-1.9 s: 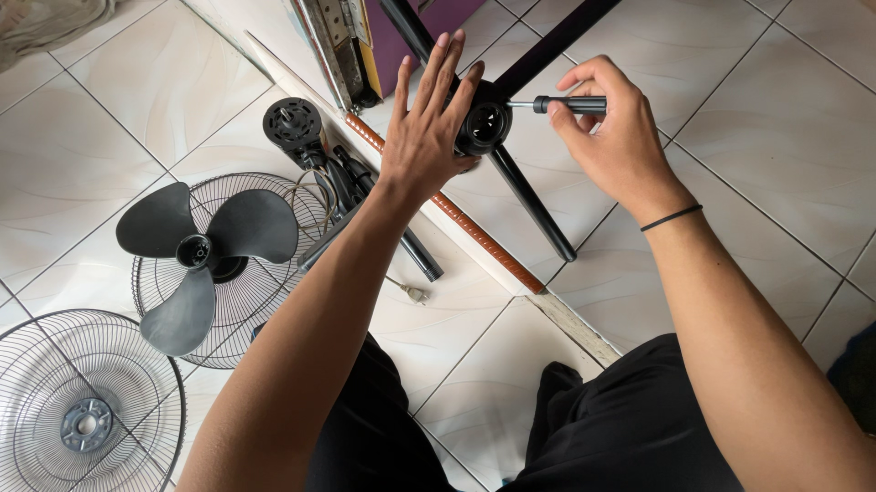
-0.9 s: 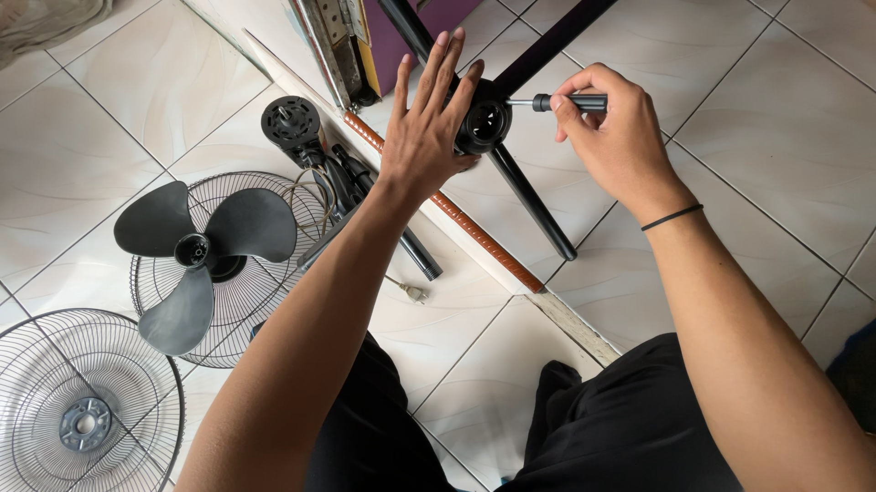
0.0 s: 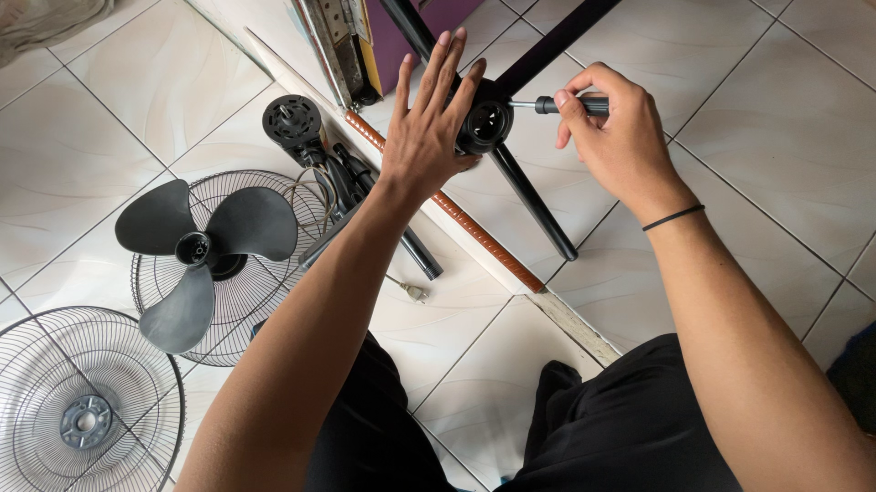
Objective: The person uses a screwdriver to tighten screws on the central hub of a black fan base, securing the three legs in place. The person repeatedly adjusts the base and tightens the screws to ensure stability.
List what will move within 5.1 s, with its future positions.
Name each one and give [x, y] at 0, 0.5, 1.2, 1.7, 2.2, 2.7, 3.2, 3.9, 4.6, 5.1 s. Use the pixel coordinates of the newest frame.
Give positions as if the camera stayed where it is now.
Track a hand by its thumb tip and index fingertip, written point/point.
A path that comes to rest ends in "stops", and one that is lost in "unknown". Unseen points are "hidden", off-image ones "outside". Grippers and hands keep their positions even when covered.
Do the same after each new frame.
black-handled screwdriver: [558, 105] [559, 104] [555, 100] [559, 102] [558, 108] [541, 117] [547, 116] [555, 97] stops
left hand: [478, 166]/[481, 61] [481, 165]/[481, 61] [481, 167]/[481, 63] [478, 168]/[478, 70] [476, 169]/[470, 79] [473, 160]/[469, 59] stops
right hand: [558, 101]/[566, 110] [555, 100]/[562, 100] [550, 101]/[557, 92] [552, 98]/[563, 100] [553, 107]/[554, 105] [534, 119]/[533, 111] [536, 116]/[534, 105] [551, 101]/[567, 69] [558, 89]/[571, 102] [553, 100]/[558, 90]

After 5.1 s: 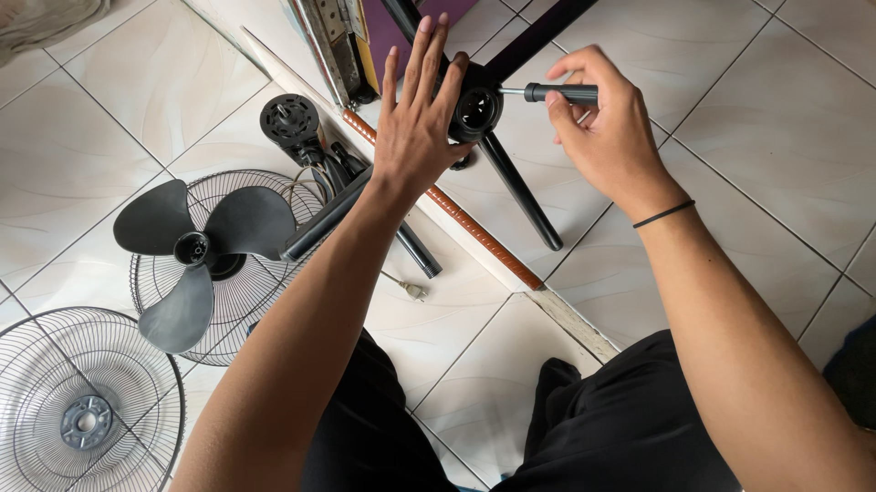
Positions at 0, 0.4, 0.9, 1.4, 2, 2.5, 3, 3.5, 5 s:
right hand: [548, 94]/[553, 85] [548, 92]/[557, 102] [540, 90]/[549, 88] [544, 95]/[550, 98] [545, 83]/[547, 98] [542, 89]/[549, 97] [546, 93]/[550, 90] [544, 90]/[549, 103] [543, 88]/[551, 88]

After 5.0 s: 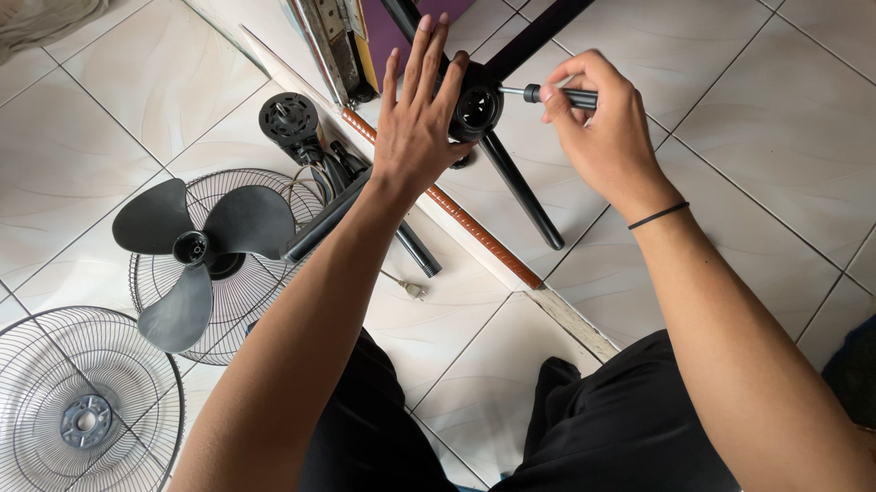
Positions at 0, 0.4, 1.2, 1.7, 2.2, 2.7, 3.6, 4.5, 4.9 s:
right hand: [542, 86]/[550, 86] [539, 96]/[552, 86] [547, 83]/[557, 99] [544, 87]/[555, 99] [541, 106]/[553, 88] [536, 102]/[552, 81] [542, 93]/[551, 100] stops

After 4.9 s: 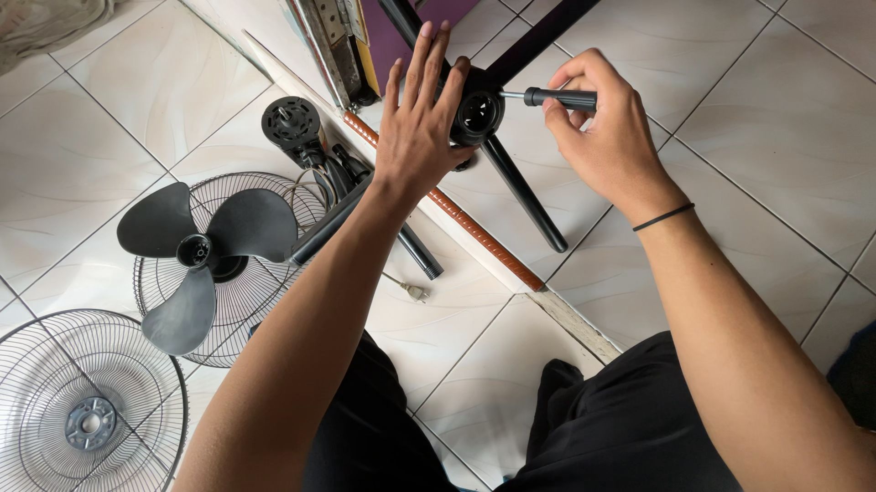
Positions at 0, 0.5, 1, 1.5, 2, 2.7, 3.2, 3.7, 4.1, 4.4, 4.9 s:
black cross-shaped fan base: [476, 108] [476, 107] [477, 107] [477, 108] [479, 108] [478, 110] [472, 113] [470, 115] [467, 115] [469, 114] [474, 134]
black-handled screwdriver: [549, 97] [548, 99] [548, 96] [551, 98] [550, 98] [543, 108] [524, 99] [527, 96] [526, 96] [535, 99] [540, 114]
left hand: [473, 160]/[464, 60] [473, 155]/[463, 57] [477, 153]/[465, 57] [474, 155]/[465, 56] [476, 155]/[465, 59] [474, 157]/[468, 62] [475, 151]/[468, 68] [474, 153]/[468, 67] [478, 152]/[469, 70] [477, 154]/[469, 71] [480, 166]/[468, 87]
right hand: [542, 97]/[552, 84] [540, 101]/[551, 99] [546, 95]/[554, 105] [554, 94]/[562, 111] [540, 103]/[547, 94] [534, 115]/[539, 98] [545, 116]/[527, 95] [551, 105]/[529, 84] [561, 102]/[524, 85] [525, 107]/[526, 99] [544, 122]/[558, 116]

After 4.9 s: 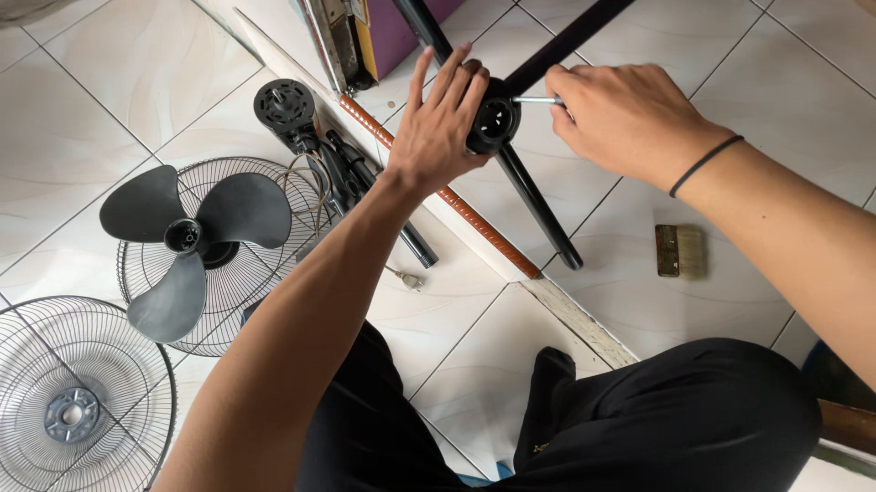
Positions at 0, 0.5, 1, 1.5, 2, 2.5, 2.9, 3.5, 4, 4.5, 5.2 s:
black cross-shaped fan base: [491, 119] [550, 175] [553, 192] [543, 185] [535, 187] stops
black-handled screwdriver: [556, 101] [628, 99] [605, 133] [595, 142] [598, 145] [588, 156] [585, 157] [579, 160] [586, 148] [600, 105] [565, 111]
small silver screw: hidden hidden hidden hidden hidden hidden hidden hidden hidden [540, 72] [523, 61]
left hand: [489, 154]/[481, 72] [546, 214]/[542, 133] [546, 227]/[548, 160] [540, 221]/[535, 153] [537, 223]/[529, 151] [458, 143]/[449, 136] [463, 152]/[460, 141] [459, 148]/[457, 142] [489, 99]/[489, 104] [534, 61]/[536, 79] [514, 49]/[521, 67]
right hand: [560, 109]/[574, 104] [615, 102]/[620, 123] [592, 135]/[576, 93] [580, 146]/[563, 108] [576, 151]/[564, 110] [570, 165]/[557, 128] [562, 162]/[550, 128] [559, 166]/[546, 132] [582, 161]/[562, 120] [585, 115]/[592, 54] [550, 113]/[542, 54]

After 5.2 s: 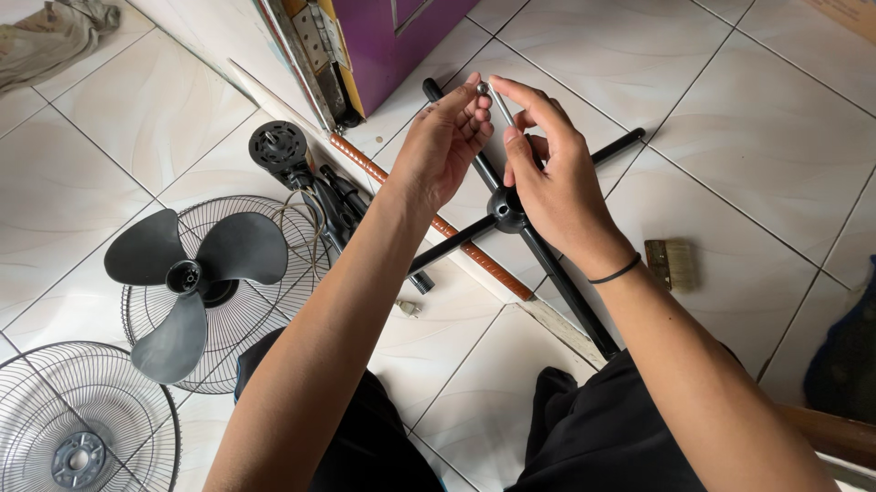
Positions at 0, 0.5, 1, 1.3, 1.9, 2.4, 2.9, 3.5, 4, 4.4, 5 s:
black cross-shaped fan base: [509, 208] [509, 208] [509, 208] [509, 208] [509, 208] [509, 208] [508, 202] [500, 202] [497, 201] [481, 168] [475, 148]
black-handled screwdriver: [517, 133] [514, 135] [516, 134] [517, 137] [524, 129] [527, 124] [569, 98] [607, 97] [613, 116] [588, 132] [549, 156]
small silver screw: [482, 87] [480, 84] [481, 86] [484, 87] [497, 79] [497, 76] [544, 50] [586, 50] [588, 73] [557, 95] [515, 129]
left hand: [471, 77]/[480, 92] [472, 70]/[478, 96] [473, 73]/[479, 98] [475, 75]/[481, 94] [484, 84]/[496, 83] [472, 79]/[489, 89] [541, 205]/[469, 192] [529, 211]/[474, 192] [518, 225]/[478, 178] [484, 211]/[471, 130] [455, 190]/[474, 105]
right hand: [504, 135]/[490, 82] [504, 145]/[486, 87] [500, 144]/[485, 86] [507, 145]/[489, 91] [512, 137]/[508, 70] [513, 130]/[503, 71] [558, 106]/[552, 50] [596, 100]/[594, 45] [603, 121]/[591, 68] [582, 140]/[564, 92] [537, 160]/[518, 121]

